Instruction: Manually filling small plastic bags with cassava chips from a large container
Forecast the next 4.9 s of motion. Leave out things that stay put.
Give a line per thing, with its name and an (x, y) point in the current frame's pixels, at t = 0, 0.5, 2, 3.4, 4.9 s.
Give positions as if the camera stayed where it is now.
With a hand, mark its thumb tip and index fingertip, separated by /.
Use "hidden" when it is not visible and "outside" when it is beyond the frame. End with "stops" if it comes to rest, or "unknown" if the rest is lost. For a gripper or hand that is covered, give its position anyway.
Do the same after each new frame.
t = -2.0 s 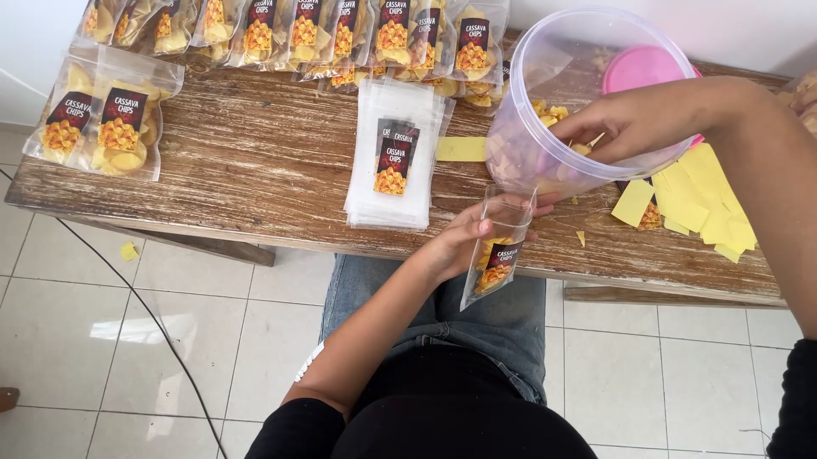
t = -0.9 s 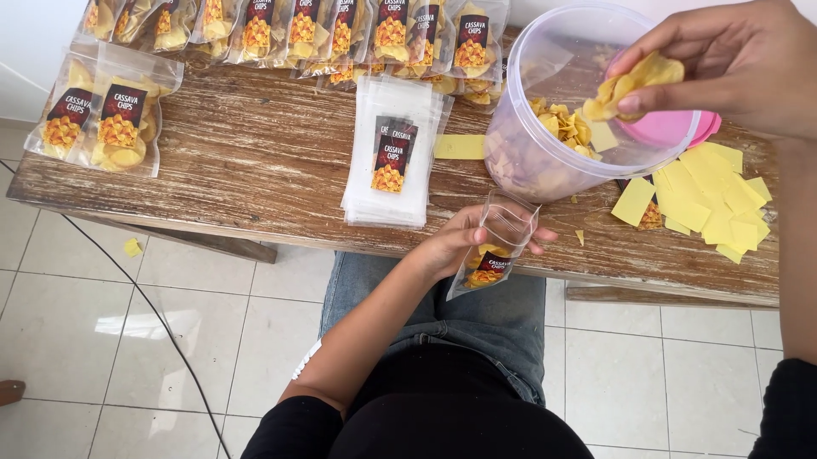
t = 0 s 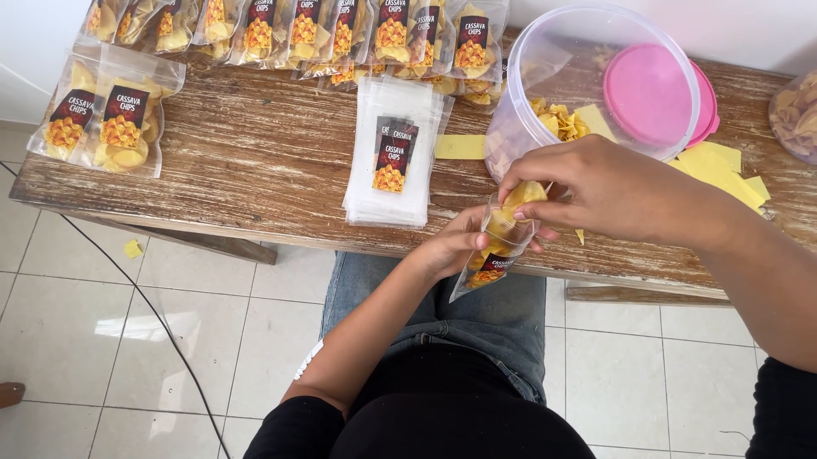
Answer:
handful of yellow cassava chips: (518, 204) (502, 224) hidden hidden hidden
left hand: (489, 242)/(539, 221) (488, 240)/(541, 221) (472, 197)/(534, 214) (473, 193)/(534, 206) (496, 239)/(545, 231)
right hand: (526, 221)/(504, 206) (520, 210)/(495, 184) (574, 98)/(562, 93) (538, 150)/(525, 142) (552, 167)/(532, 159)

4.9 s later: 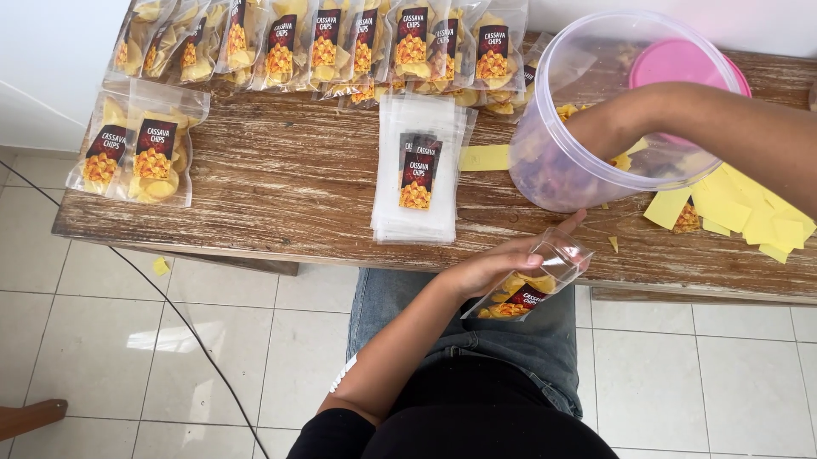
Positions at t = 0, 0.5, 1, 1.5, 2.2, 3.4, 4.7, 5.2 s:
clear zip bag with cassava chips label: (527, 288) (528, 291) (528, 287) (528, 284) (527, 286) (529, 286) (529, 283) (515, 275)
left hand: (538, 262)/(585, 247) (543, 267)/(588, 250) (544, 250)/(582, 236) (543, 254)/(579, 236) (538, 249)/(579, 222) (540, 254)/(579, 249) (519, 228)/(577, 252) (514, 247)/(561, 224)
right hand: (585, 178)/(562, 168) (571, 167)/(548, 151) (575, 183)/(544, 163) (585, 195)/(549, 172) (577, 176)/(549, 173) (608, 254)/(598, 231) (615, 215)/(601, 208) (629, 121)/(637, 132)

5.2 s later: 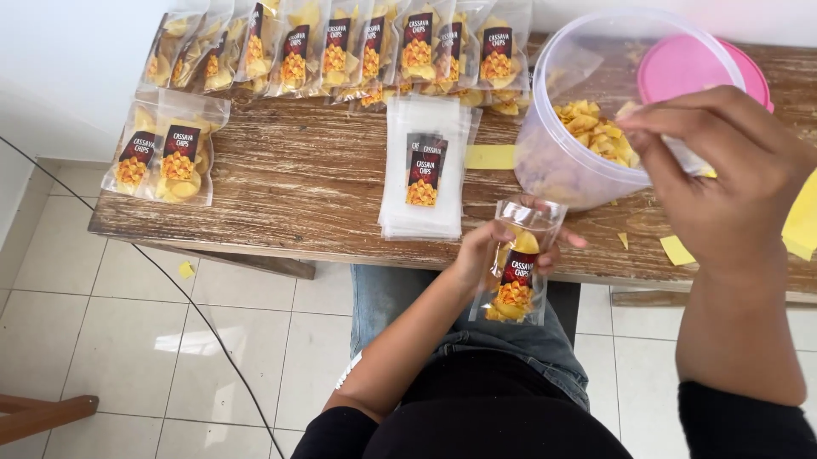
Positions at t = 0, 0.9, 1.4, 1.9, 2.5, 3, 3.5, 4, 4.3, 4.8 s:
clear zip bag with cassava chips label: (518, 265) (535, 262) (541, 259) (544, 258) (551, 265) (552, 272) (550, 266) stops
left hand: (517, 237)/(564, 214) (541, 225)/(584, 215) (538, 228)/(562, 224) (533, 218)/(552, 209) (536, 226)/(543, 226) (538, 231)/(542, 236) (532, 224)/(538, 225) (548, 234)/(550, 231) (540, 231)/(544, 233) (535, 230)/(542, 231)
right hand: (624, 106)/(632, 115) (759, 130)/outside (736, 228)/(764, 223) (581, 223)/(578, 225) (578, 226)/(575, 228) (567, 238)/(571, 239) (565, 230)/(567, 231) (572, 230)/(572, 232) (562, 236)/(565, 233) (569, 231)/(572, 231)

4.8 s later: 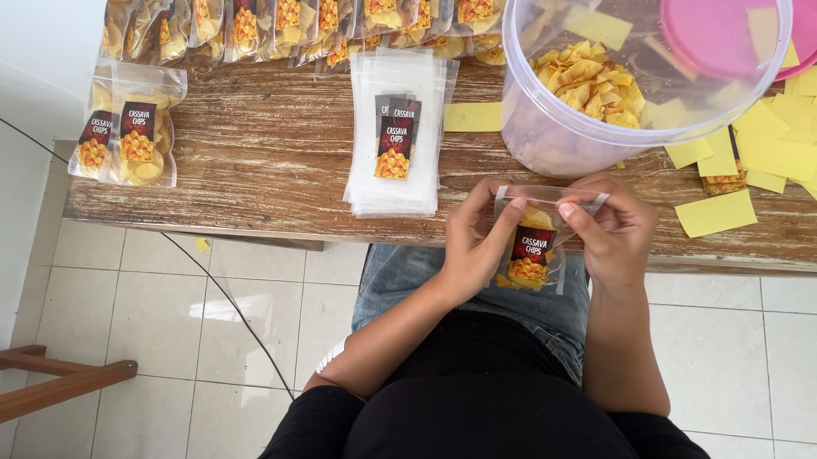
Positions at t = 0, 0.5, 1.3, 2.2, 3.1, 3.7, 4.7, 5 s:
clear zip bag with cassava chips label: (534, 242) (535, 246) (536, 244) (522, 250) (156, 168) (120, 127) (170, 113) (170, 113)
left hand: (518, 202)/(526, 204) (528, 203)/(531, 203) (528, 203)/(532, 203) (538, 217)/(533, 214) (77, 270)/(74, 266) (93, 172)/(61, 177) (397, 122)/(362, 97) (387, 133)/(359, 120)
right hand: (561, 201)/(565, 200) (547, 208)/(552, 206) (555, 202)/(560, 205) (545, 218)/(549, 215) (151, 127)/(141, 131) (160, 168)/(105, 124) (393, 203)/(380, 143) (414, 169)/(410, 130)

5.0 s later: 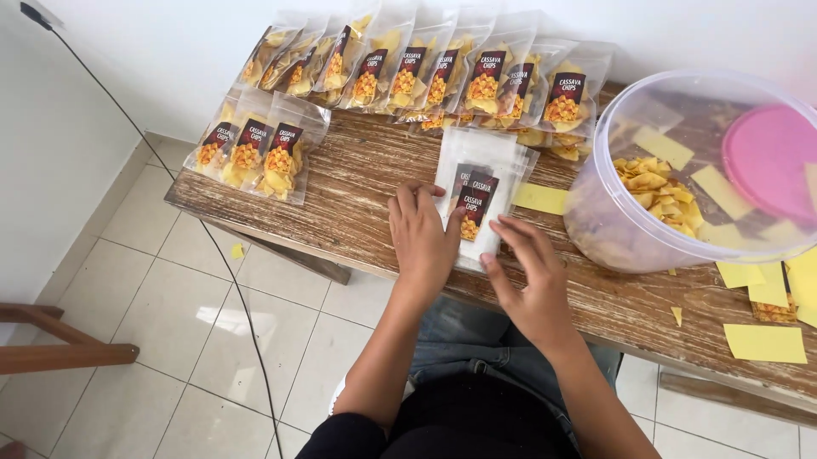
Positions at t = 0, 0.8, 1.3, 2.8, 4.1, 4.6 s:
clear zip bag with cassava chips label: (474, 208) (536, 315) (559, 330) (584, 349) (583, 301) (584, 300)
left hand: (463, 213)/(443, 196) (535, 295)/(526, 262) (556, 314)/(559, 287) (572, 326)/(563, 297) (590, 351)/(585, 350) (593, 349)/(573, 353)
right hand: (484, 256)/(491, 223) (586, 313)/(597, 284) (581, 313)/(592, 309) (679, 327)/(680, 318) (586, 361)/(601, 346) (597, 361)/(596, 352)

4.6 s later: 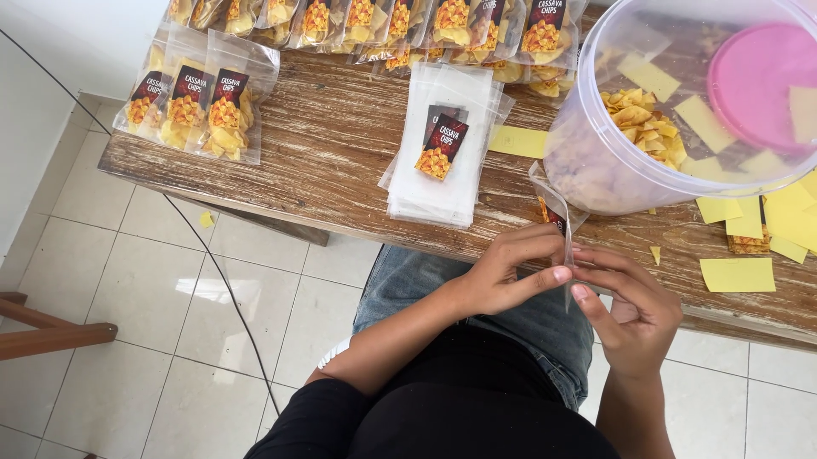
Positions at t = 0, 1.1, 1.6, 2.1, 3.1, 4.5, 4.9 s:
clear zip bag with cassava chips label: (560, 227) (537, 208) (548, 210) (598, 290) (587, 342) (522, 273) (517, 272)
left hand: (569, 270)/(550, 278) (570, 247)/(561, 256) (579, 272)/(567, 275) (563, 274)/(547, 192) (569, 346)/(590, 348) (534, 208)/(568, 226) (505, 194)/(568, 229)
right hand: (576, 282)/(574, 274) (587, 241)/(585, 241) (576, 255)/(584, 241) (732, 334)/(662, 310) (575, 340)/(584, 324) (595, 155)/(597, 146) (646, 129)/(668, 127)

